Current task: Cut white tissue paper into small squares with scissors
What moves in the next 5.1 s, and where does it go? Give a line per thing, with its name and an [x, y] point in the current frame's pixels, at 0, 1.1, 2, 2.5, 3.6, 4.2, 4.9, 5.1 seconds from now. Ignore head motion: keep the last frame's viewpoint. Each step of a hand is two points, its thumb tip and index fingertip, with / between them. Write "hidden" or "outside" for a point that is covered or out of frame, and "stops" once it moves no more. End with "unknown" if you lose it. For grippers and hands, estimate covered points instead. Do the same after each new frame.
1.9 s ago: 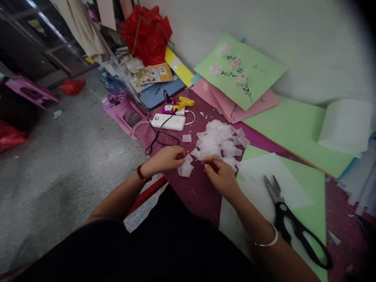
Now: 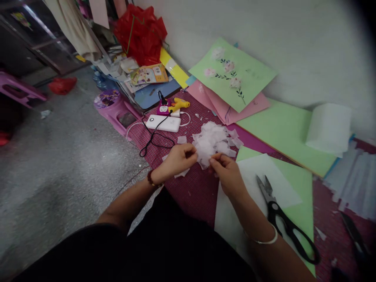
small white tissue square: [200, 157] [192, 174] [199, 168] [202, 162] [193, 167] [197, 163] [199, 165] [198, 166]
left hand: [195, 155]/[195, 159] [188, 170]/[189, 173] [195, 172]/[196, 174] [199, 158]/[195, 160] [188, 167]/[187, 171] [192, 166]/[194, 170] [195, 170]/[197, 173] [195, 169]/[195, 173]
right hand: [209, 160]/[210, 162] [196, 168]/[195, 175] [199, 166]/[199, 173] [202, 167]/[203, 171] [197, 170]/[194, 169] [203, 166]/[202, 166] [201, 169]/[201, 173] [200, 170]/[200, 173]

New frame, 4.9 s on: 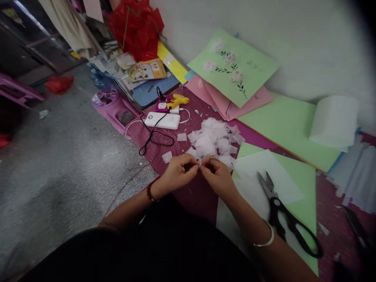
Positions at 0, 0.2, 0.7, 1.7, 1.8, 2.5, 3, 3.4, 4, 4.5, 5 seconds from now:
small white tissue square: hidden hidden hidden [187, 166] [185, 163] [197, 169] [197, 169] [203, 161] hidden hidden hidden
small white tissue square: [181, 171] [181, 171] [181, 171] [181, 171] [181, 171] hidden hidden hidden [178, 169] [187, 171] [195, 164]
left hand: [196, 167]/[197, 171] [196, 167]/[196, 171] [197, 164]/[194, 167] [182, 169]/[183, 171] [182, 162]/[182, 163] [197, 168]/[197, 157] [197, 163]/[196, 158] [198, 159]/[197, 163] [178, 165]/[183, 165] [187, 173]/[184, 171] [188, 161]/[190, 155]
right hand: [201, 167]/[202, 171] [201, 168]/[201, 171] [200, 165]/[201, 169] [204, 164]/[199, 166] [201, 166]/[196, 165] [197, 170]/[198, 169] [198, 166]/[201, 168] [204, 161]/[203, 162] [215, 158]/[214, 166] [193, 173]/[191, 173] [199, 167]/[199, 170]

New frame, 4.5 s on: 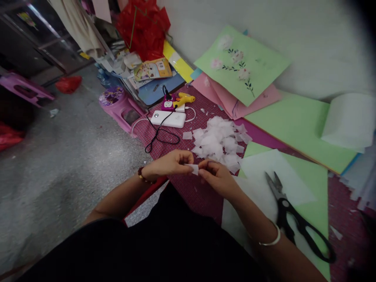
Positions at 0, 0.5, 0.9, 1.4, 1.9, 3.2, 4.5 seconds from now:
small white tissue square: [193, 168] [201, 162] [198, 163] [200, 161] hidden hidden hidden
left hand: [193, 171]/[190, 168] [194, 159]/[196, 153] [193, 158]/[190, 169] [202, 167]/[200, 171] [191, 142]/[190, 145] [201, 162]/[204, 161] [187, 129]/[190, 130]
right hand: [199, 171]/[197, 171] [205, 165]/[205, 168] [205, 168]/[203, 170] [202, 171]/[199, 171] [225, 152]/[225, 151] [207, 162]/[207, 167] unknown

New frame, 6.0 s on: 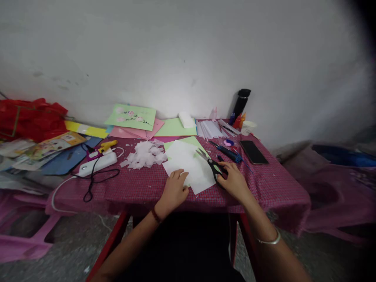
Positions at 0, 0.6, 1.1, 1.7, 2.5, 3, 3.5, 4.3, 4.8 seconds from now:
black-handled scissors: [213, 166] [220, 166] [206, 160] [201, 156] stops
white tissue sheet: [179, 169] [179, 169] [179, 167] [181, 181] [182, 186] [192, 183] [188, 204] [218, 191] [212, 193]
white tissue sheet: [201, 179] [201, 179] [201, 179] [201, 179] [201, 179] [201, 179] [201, 179] [195, 161] [205, 193]
left hand: [185, 187]/[188, 175] [186, 182]/[186, 180] [188, 180]/[188, 172] [180, 186]/[184, 186] [184, 184]/[188, 186] [195, 188]/[203, 177] [194, 178]/[198, 173] [195, 154]/[197, 157] [217, 186]/[224, 185]
right hand: [220, 174]/[218, 164] [225, 174]/[224, 164] [209, 166]/[208, 158] [203, 161]/[202, 157] [192, 166]/[176, 165] [199, 176]/[190, 174] [189, 183]/[187, 186] [224, 177]/[223, 174] unknown

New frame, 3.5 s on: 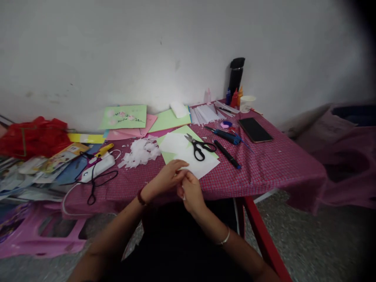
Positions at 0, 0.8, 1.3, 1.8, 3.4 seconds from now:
white tissue sheet: [183, 196] [213, 179] [207, 182] [188, 176] hidden
white tissue sheet: [201, 164] [186, 151] [199, 183] [193, 177] hidden
left hand: [184, 169]/[188, 163] [180, 144]/[183, 146] [205, 174]/[211, 172] [203, 201]/[211, 185] [190, 182]/[191, 159]
right hand: [178, 175]/[177, 178] [212, 163]/[213, 160] unknown

